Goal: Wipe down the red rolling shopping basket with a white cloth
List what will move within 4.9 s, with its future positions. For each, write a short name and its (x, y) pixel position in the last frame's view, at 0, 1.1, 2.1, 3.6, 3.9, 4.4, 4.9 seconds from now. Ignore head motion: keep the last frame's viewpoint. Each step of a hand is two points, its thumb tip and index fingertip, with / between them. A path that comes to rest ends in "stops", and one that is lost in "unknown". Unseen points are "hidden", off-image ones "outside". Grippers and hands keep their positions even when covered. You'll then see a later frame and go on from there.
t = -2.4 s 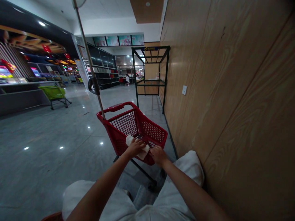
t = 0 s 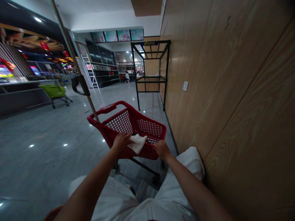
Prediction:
red rolling shopping basket: (130, 131) (131, 131) (130, 130) (134, 135) (136, 134) (139, 133) (145, 131)
white cloth: (136, 143) (140, 145) (134, 143) (117, 138) (114, 137) (103, 125) (105, 128)
left hand: (133, 141)/(131, 137) (150, 147)/(149, 144) (145, 146)/(147, 142) (130, 140)/(133, 137) (123, 138)/(128, 135) (102, 130)/(106, 126) (120, 127)/(120, 128)
right hand: (152, 147)/(154, 148) (153, 147)/(154, 149) (154, 148)/(156, 149) (153, 140)/(152, 141) (157, 138)/(156, 138) (159, 134)/(158, 132) (120, 140)/(125, 126)

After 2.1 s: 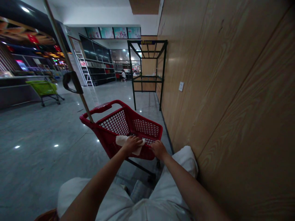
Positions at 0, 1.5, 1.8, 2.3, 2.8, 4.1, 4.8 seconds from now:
red rolling shopping basket: (125, 130) (130, 135) (131, 134) (135, 133) (141, 131) (152, 125) (150, 129)
white cloth: (130, 144) (112, 139) (108, 138) (97, 125) (99, 128) (127, 119) (133, 123)
left hand: (140, 146)/(143, 142) (125, 140)/(129, 137) (118, 138)/(123, 135) (96, 130)/(100, 126) (115, 127)/(115, 128) (136, 119)/(138, 115) (145, 120)/(145, 120)
right hand: (149, 148)/(151, 149) (149, 140)/(148, 141) (153, 137)/(152, 138) (155, 134)/(154, 132) (115, 140)/(121, 126) (136, 130)/(139, 125) (145, 130)/(146, 127)

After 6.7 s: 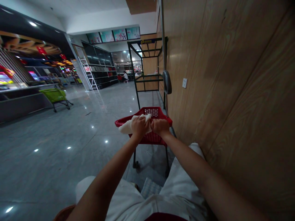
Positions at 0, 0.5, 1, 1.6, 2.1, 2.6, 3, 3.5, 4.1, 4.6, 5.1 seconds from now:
red rolling shopping basket: (147, 128) (147, 128) (147, 128) (147, 127) (148, 123) (145, 126) (143, 127) (144, 130) (144, 132) (144, 131) (141, 132)
white cloth: (134, 125) (131, 125) (131, 125) (125, 128) (146, 135) (145, 132) (148, 132) (145, 135) (145, 136) (149, 135) (136, 139)
left hand: (150, 119)/(148, 119) (139, 118)/(140, 118) (139, 117)/(140, 118) (127, 121)/(127, 126) (149, 128)/(149, 130) (143, 127)/(146, 129) (147, 128)/(149, 128) (147, 130)/(147, 130) (148, 135)/(147, 132) (153, 133)/(152, 129) (144, 134)/(143, 131)
right hand: (153, 122)/(155, 124) (153, 122)/(154, 124) (153, 123)/(155, 124) (159, 120)/(160, 122) (151, 124)/(149, 124) (154, 122)/(155, 127) (149, 129)/(150, 126) (161, 126)/(164, 129) (171, 124)/(173, 127) (168, 124)/(170, 127) (167, 121)/(169, 124)

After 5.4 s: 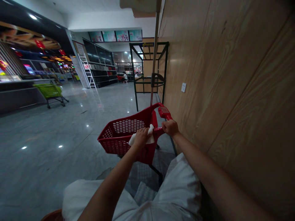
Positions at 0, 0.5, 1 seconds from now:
white cloth: (144, 136) (133, 139) (128, 143)
left hand: (150, 134)/(149, 129) (142, 135)/(141, 131) (135, 140)/(135, 136)
right hand: (162, 123)/(164, 126) (153, 129)/(155, 129) (152, 136)/(152, 131)

